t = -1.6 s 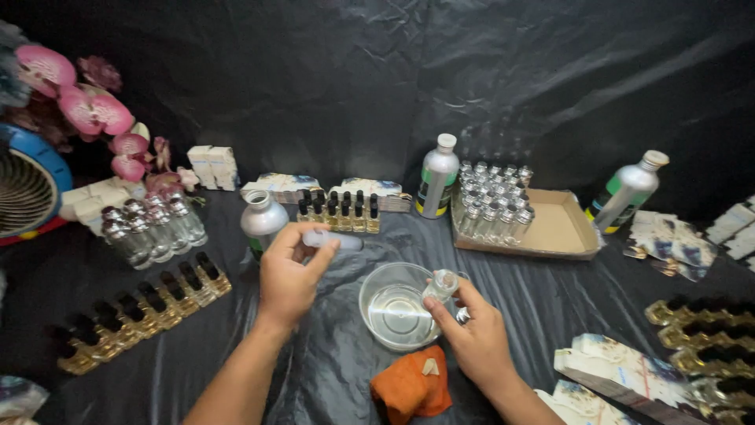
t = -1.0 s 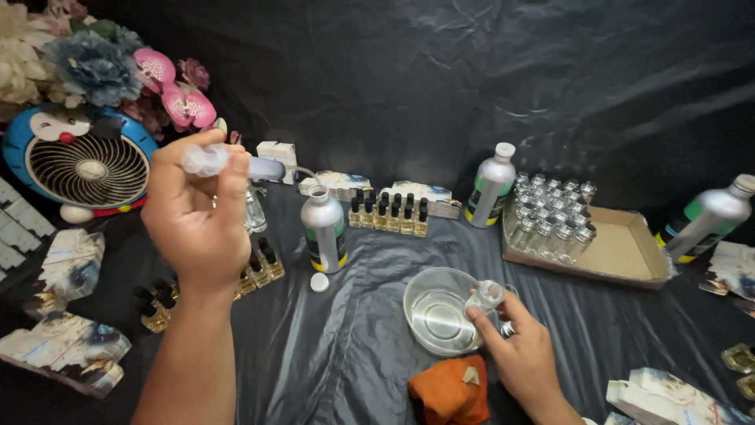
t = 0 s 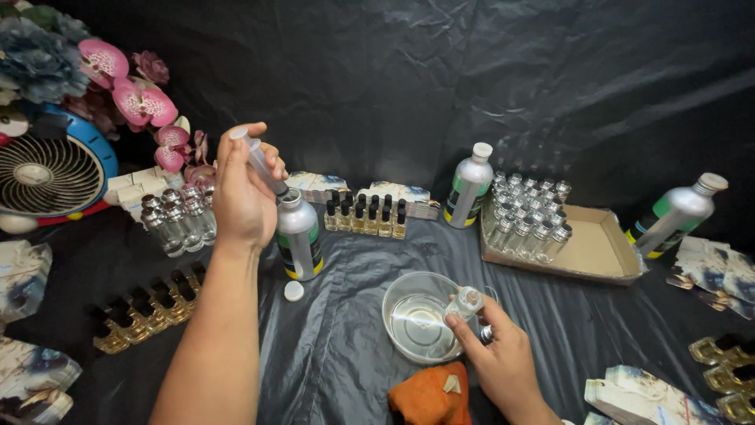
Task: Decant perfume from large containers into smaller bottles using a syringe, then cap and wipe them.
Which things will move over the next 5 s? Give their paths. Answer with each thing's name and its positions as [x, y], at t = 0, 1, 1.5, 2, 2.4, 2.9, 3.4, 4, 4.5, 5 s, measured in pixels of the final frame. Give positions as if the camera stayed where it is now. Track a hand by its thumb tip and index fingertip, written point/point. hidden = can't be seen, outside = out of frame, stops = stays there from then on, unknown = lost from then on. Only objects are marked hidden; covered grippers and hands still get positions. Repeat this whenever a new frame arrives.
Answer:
clear plastic syringe with tube: [262, 165] [272, 141] [255, 134] [249, 134] [251, 134] [248, 131] [249, 133] [354, 168] [386, 189] [405, 210]
left hand: [239, 141]/[262, 130] [285, 150]/[259, 100] [275, 149]/[250, 124] [272, 142]/[245, 125] [274, 142]/[247, 130] [272, 141]/[244, 127] [271, 140]/[243, 130] [368, 179]/[347, 152] [404, 203]/[383, 175] [420, 224]/[421, 194]

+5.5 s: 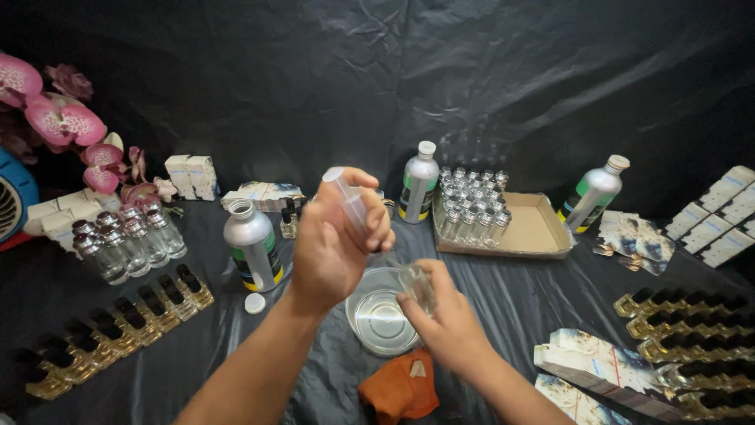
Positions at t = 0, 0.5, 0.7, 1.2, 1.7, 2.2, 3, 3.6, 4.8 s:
clear plastic syringe with tube: [353, 205] [334, 199] [347, 202] [352, 203] stops
small clear glass perfume bottle: [416, 287] [393, 275] [399, 281] stops
left hand: [329, 197]/[373, 189] [312, 171]/[350, 180] [334, 177]/[363, 192] [332, 173]/[376, 170] [334, 172]/[373, 176] [344, 179]/[371, 192] [337, 171]/[376, 170] [337, 173]/[377, 175] [347, 179]/[371, 189]
right hand: [401, 296]/[412, 274] [381, 287]/[393, 263] [386, 291]/[400, 269] [401, 293]/[404, 258] [391, 291]/[405, 261] [385, 295]/[394, 268] [384, 295]/[398, 270] [399, 294]/[398, 265] [385, 296]/[403, 271]

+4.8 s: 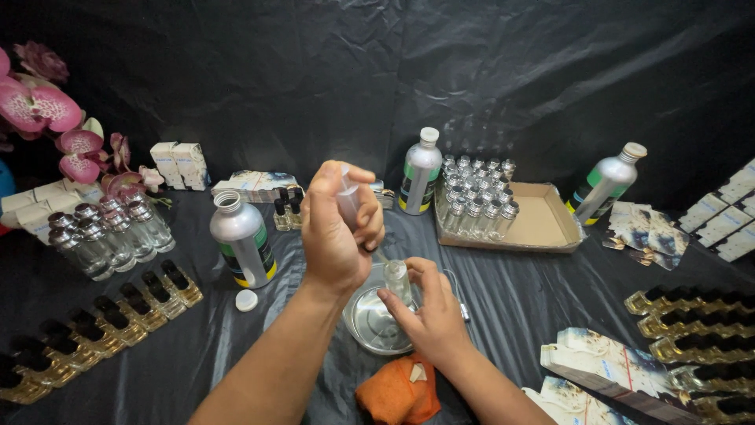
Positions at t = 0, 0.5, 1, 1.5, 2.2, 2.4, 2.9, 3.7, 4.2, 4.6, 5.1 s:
left hand: [339, 171]/[366, 182] [339, 172]/[377, 180] [341, 171]/[377, 176] [328, 163]/[372, 158] [332, 166]/[375, 159] [328, 166]/[375, 153] [327, 168]/[372, 147] [328, 166]/[373, 151] [321, 167]/[371, 147] [319, 167]/[368, 145] [333, 167]/[364, 156]

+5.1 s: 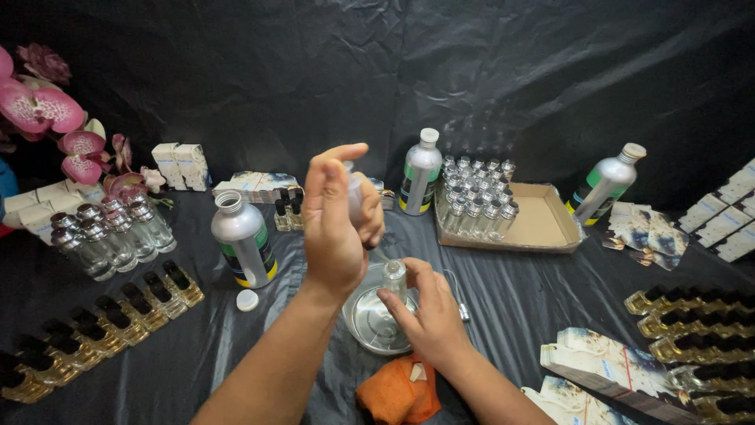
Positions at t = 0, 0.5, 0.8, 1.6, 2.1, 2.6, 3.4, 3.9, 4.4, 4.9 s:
clear plastic syringe with tube: [355, 196] [354, 190] [286, 170] [356, 217] [356, 214] [361, 214] [366, 220] [359, 217] [364, 215] [364, 227]
small clear glass perfume bottle: [395, 281] [401, 274] [404, 275] [425, 263] stops
left hand: [334, 167]/[364, 156] [373, 192]/[342, 113] [335, 178]/[291, 98] [369, 224]/[379, 194] [362, 223]/[378, 193] [365, 222]/[378, 194] [367, 229]/[382, 202] [382, 223]/[361, 201] [381, 225]/[370, 205] [368, 234]/[380, 189]
right hand: [383, 295]/[397, 266] [392, 289]/[402, 262] [395, 285]/[403, 262] [414, 273]/[429, 253] [413, 274]/[427, 253] stops

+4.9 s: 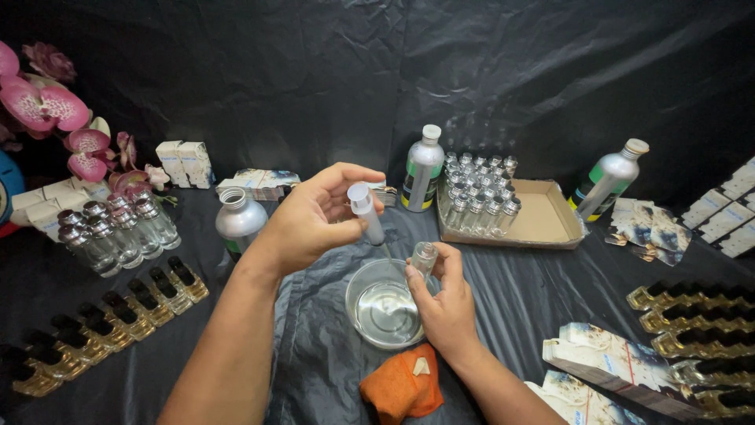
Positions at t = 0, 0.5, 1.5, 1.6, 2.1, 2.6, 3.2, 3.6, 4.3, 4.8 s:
clear plastic syringe with tube: [367, 213] [369, 212] [343, 236] [338, 253] [328, 279] [315, 277] stops
small clear glass perfume bottle: [422, 260] [422, 261] [425, 259] [421, 258] [414, 269] [413, 274] stops
left hand: [370, 228]/[382, 183] [365, 226]/[383, 200] [340, 235]/[322, 223] [335, 254]/[319, 239] [332, 287]/[328, 271] [318, 249]/[316, 252] [358, 264]/[350, 280] [354, 264]/[358, 283] stops

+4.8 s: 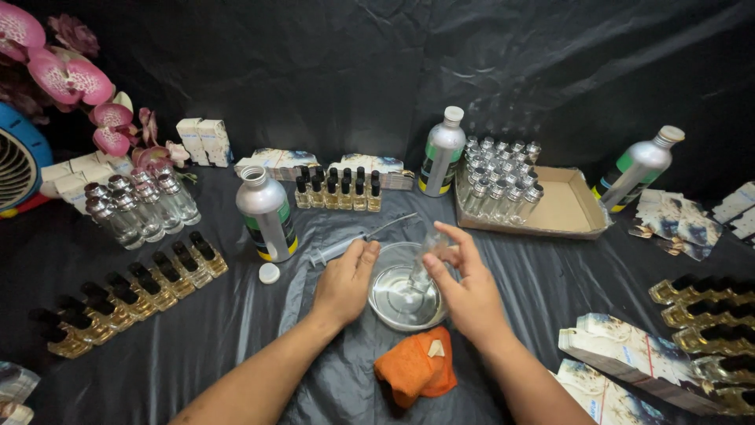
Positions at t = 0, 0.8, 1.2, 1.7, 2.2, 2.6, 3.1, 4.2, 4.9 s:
right hand: [428, 262]/[437, 226] [430, 259]/[441, 224] [428, 263]/[438, 226] [430, 260]/[438, 225] [435, 254]/[445, 220] [447, 258]/[441, 223] [425, 260]/[434, 223] [435, 252]/[445, 217] [435, 251]/[443, 217]

